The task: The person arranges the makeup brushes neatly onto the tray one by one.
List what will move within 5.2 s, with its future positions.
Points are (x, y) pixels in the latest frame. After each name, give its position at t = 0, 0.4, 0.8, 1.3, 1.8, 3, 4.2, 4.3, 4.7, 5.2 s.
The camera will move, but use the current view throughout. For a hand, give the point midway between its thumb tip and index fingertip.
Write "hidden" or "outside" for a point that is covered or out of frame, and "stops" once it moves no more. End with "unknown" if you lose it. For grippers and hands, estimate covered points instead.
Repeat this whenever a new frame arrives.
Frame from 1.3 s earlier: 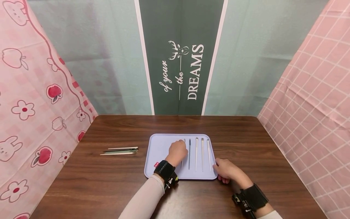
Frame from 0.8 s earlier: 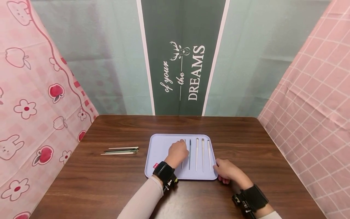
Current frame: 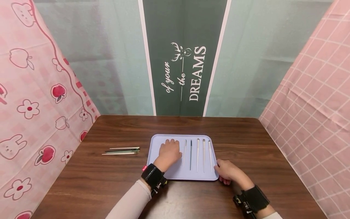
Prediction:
white eyeshadow brush: (120, 153) (120, 153) (120, 153) (120, 153) (120, 153) (120, 158) (128, 159) (129, 159) (134, 160) (142, 158)
left hand: (181, 152) (166, 153) (150, 155) (137, 157) (129, 158) (126, 159) (133, 154) (134, 154) (140, 153) (147, 151)

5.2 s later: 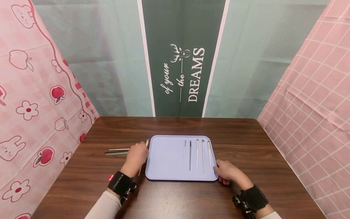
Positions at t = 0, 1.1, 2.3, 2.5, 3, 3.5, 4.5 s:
white eyeshadow brush: (143, 157) (158, 156) (171, 157) (173, 157) (176, 156) stops
left hand: (147, 152) (162, 150) (173, 150) (175, 150) (179, 150) stops

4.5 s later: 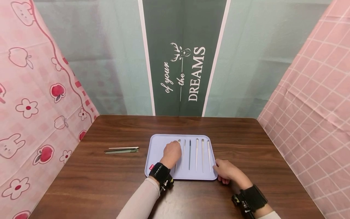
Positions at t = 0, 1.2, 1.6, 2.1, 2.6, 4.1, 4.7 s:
left hand: (180, 149) (176, 149) (167, 151) (158, 152) (146, 152) (125, 155) (125, 157)

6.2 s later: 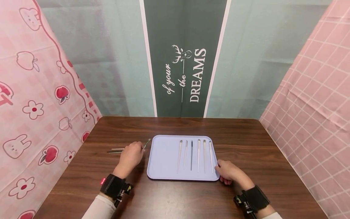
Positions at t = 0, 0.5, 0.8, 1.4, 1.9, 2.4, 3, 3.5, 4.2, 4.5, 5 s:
green spoolie brush: (140, 153) (147, 155) (152, 154) (160, 154) (165, 156) (169, 155) (172, 156) stops
left hand: (145, 151) (150, 151) (155, 150) (162, 150) (168, 152) (172, 153) (176, 151) stops

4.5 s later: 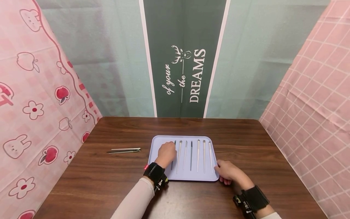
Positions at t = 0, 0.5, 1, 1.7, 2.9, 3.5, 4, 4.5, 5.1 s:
left hand: (177, 152) (176, 150) (171, 150) (159, 152) (136, 155) (128, 156) stops

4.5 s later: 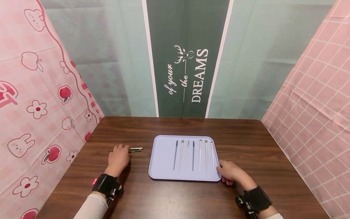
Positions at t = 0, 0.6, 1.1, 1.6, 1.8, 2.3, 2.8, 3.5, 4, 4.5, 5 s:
green spoolie brush: (127, 151) (128, 154) (129, 156) (132, 154) (134, 154) (136, 156) (141, 155) (148, 156) (153, 156) (159, 155) (164, 155)
left hand: (131, 155) (132, 155) (132, 157) (136, 154) (138, 152) (139, 154) (144, 154) (152, 154) (156, 153) (162, 151) (167, 151)

